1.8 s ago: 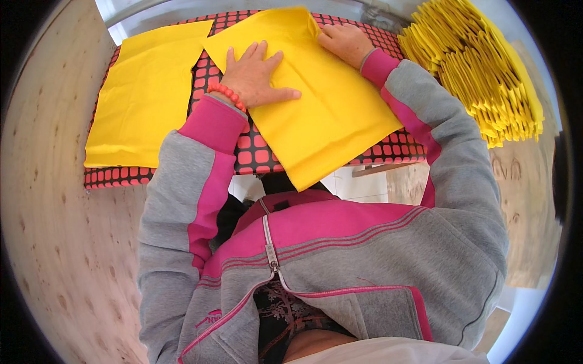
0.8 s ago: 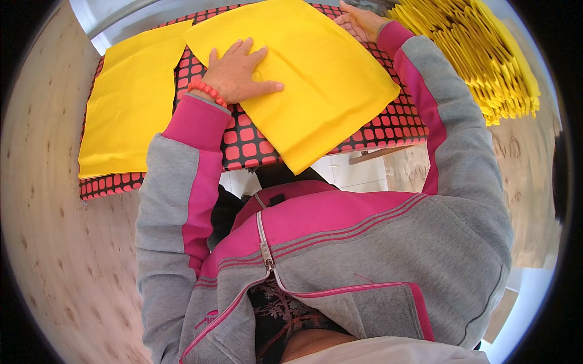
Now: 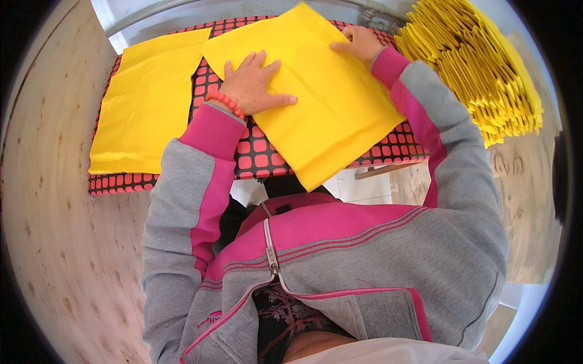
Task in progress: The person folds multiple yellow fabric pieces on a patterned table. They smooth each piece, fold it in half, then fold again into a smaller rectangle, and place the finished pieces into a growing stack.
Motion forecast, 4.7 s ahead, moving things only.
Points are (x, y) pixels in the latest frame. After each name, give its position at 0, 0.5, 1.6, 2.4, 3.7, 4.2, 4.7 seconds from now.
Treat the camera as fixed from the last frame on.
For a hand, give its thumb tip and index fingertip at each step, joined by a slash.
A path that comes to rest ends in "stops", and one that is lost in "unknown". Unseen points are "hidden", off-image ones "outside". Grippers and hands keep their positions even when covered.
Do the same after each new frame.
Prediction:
yellow fabric piece: (305, 91) (303, 92) (298, 70) (304, 65) (300, 81) (308, 82) (309, 89)
left hand: (292, 102)/(274, 62) (290, 102)/(273, 61) (274, 73)/(258, 37) (295, 119)/(294, 116) (308, 125)/(313, 115) (303, 132)/(311, 114) (303, 134)/(324, 117)
right hand: (333, 47)/(339, 42) (313, 30)/(315, 26) (354, 42)/(350, 41) (371, 85)/(365, 80) (375, 112)/(361, 106) (412, 118)/(399, 116) (389, 106)/(385, 95)

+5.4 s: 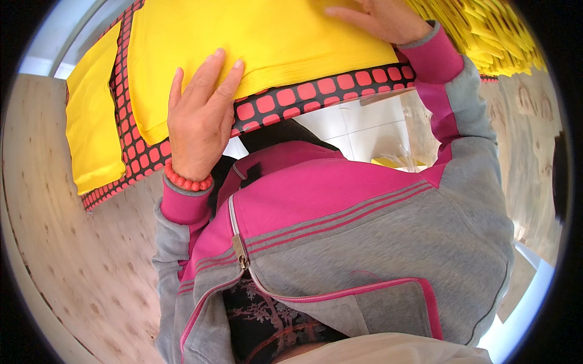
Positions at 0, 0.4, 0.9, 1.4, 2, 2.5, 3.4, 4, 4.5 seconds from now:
yellow fabric piece: (251, 36) (251, 36) (251, 36) (238, 25) (241, 9) (237, 4) (238, 9) (245, 5) (240, 10)
left hand: (224, 96)/(239, 67) (228, 98)/(241, 72) (227, 86)/(238, 63) (156, 125)/(160, 100) (132, 79)/(136, 74) (134, 55)/(133, 65) (143, 56)/(136, 59) (144, 46)/(140, 36) (257, 57)/(242, 16)
right hand: (334, 14)/outside (310, 83)/(281, 58) (269, 75)/(251, 57) (351, 37)/(324, 21) outside outside outside stops

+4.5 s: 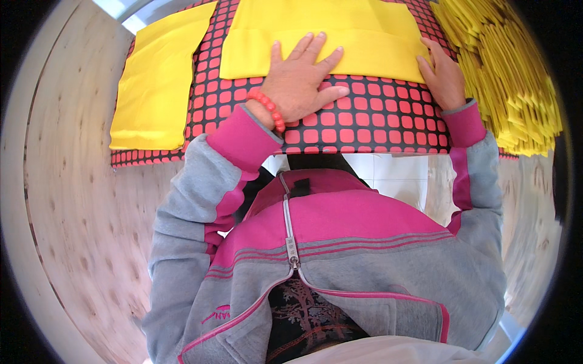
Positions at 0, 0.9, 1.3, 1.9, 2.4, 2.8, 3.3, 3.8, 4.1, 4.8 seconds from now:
yellow fabric piece: (323, 38) (331, 30) (330, 30) (323, 33) (327, 31) (330, 30) (332, 19) (319, 17) (347, 63) (322, 92)
left hand: (342, 91)/(338, 49) (272, 73)/(259, 40) (275, 71)/(264, 39) (289, 91)/(277, 50) (279, 86)/(264, 48) (270, 81)/(260, 48) (231, 43)/(246, 31) (221, 47)/(233, 38) (231, 43)/(225, 30) (269, 128)/(284, 99)
right hand: (420, 56)/(424, 38) (383, 93)/(400, 60) (412, 93)/(435, 73) (381, 92)/(393, 62) (281, 92)/(293, 61) (401, 90)/(418, 69) (412, 72)/(409, 60) (393, 56)/(392, 52) (377, 144)/(379, 140) (406, 160)/(412, 123)

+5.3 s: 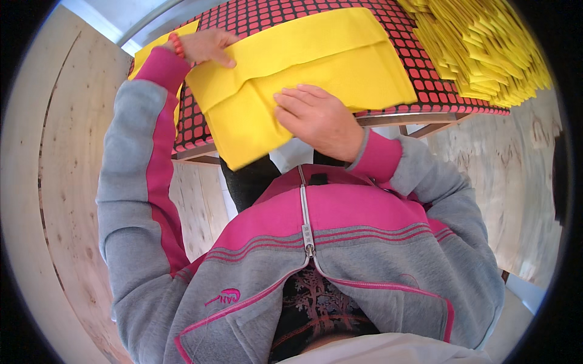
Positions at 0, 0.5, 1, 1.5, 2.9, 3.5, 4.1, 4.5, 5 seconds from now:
yellow fabric piece: (296, 75) (297, 69) (303, 65) (298, 60) (284, 52) (283, 54) (288, 50) (288, 55) (291, 50)
left hand: (232, 70)/(245, 59) (260, 115)/(259, 85) (237, 110)/(251, 92) (211, 106)/(213, 94) (202, 84)/(205, 79) (204, 90)/(203, 91) (206, 85)/(197, 94) (275, 77)/(267, 47) (319, 80)/(303, 47)
right hand: (291, 124)/(281, 109) (280, 115)/(278, 104) (322, 93)/(321, 89) (391, 72)/(385, 62) (375, 38)/(378, 40) (374, 38)/(383, 40) (374, 37)/(381, 37) (374, 37)/(379, 32) (378, 36)/(381, 21)

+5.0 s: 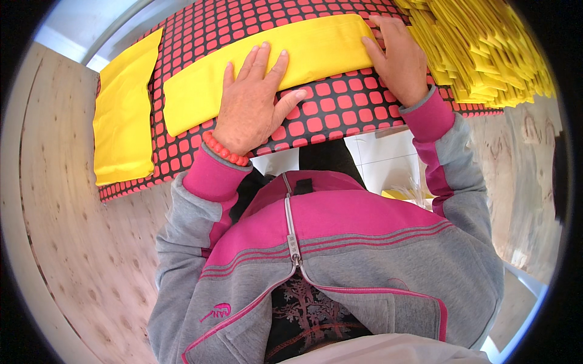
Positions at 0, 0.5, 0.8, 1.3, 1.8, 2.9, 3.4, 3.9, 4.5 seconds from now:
left hand: (302, 94)/(282, 55) (288, 81)/(279, 50) (291, 84)/(282, 53) (291, 85)/(287, 53) (288, 94)/(281, 63) (283, 68)/(277, 38) (283, 68)/(271, 36) (280, 68)/(274, 39) (203, 66)/(185, 49)
right hand: (369, 37)/(373, 20) (320, 104)/(324, 87) (347, 84)/(365, 72) (338, 90)/(354, 81) (303, 62)/(290, 34) (311, 66)/(306, 21) (359, 91)/(368, 76) (259, 47)/(259, 36) (354, 25)/(357, 13)

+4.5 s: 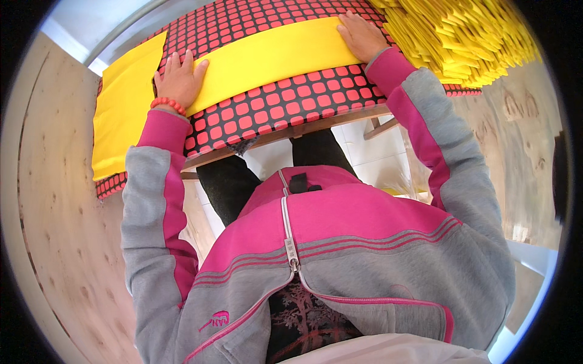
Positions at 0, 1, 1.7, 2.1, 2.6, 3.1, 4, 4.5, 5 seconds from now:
yellow fabric piece: (269, 56) (267, 54) (261, 129) (245, 90) (224, 37) (240, 61) (244, 62) (249, 64) (249, 62)
left hand: (204, 65)/(187, 50) (213, 76)/(210, 61) (256, 140)/(268, 122) (243, 113)/(246, 86) (231, 60)/(227, 41) (224, 86)/(222, 80) (238, 103)/(232, 75) (246, 54)/(236, 35) (257, 70)/(243, 48)
right hand: (338, 26)/(339, 16) (321, 11)/(318, 3) (308, 100)/(304, 112) (228, 1)/(202, 10) outside (261, 28)/(255, 32) (229, 23)/(230, 17) (254, 36)/(250, 24) (220, 55)/(209, 47)

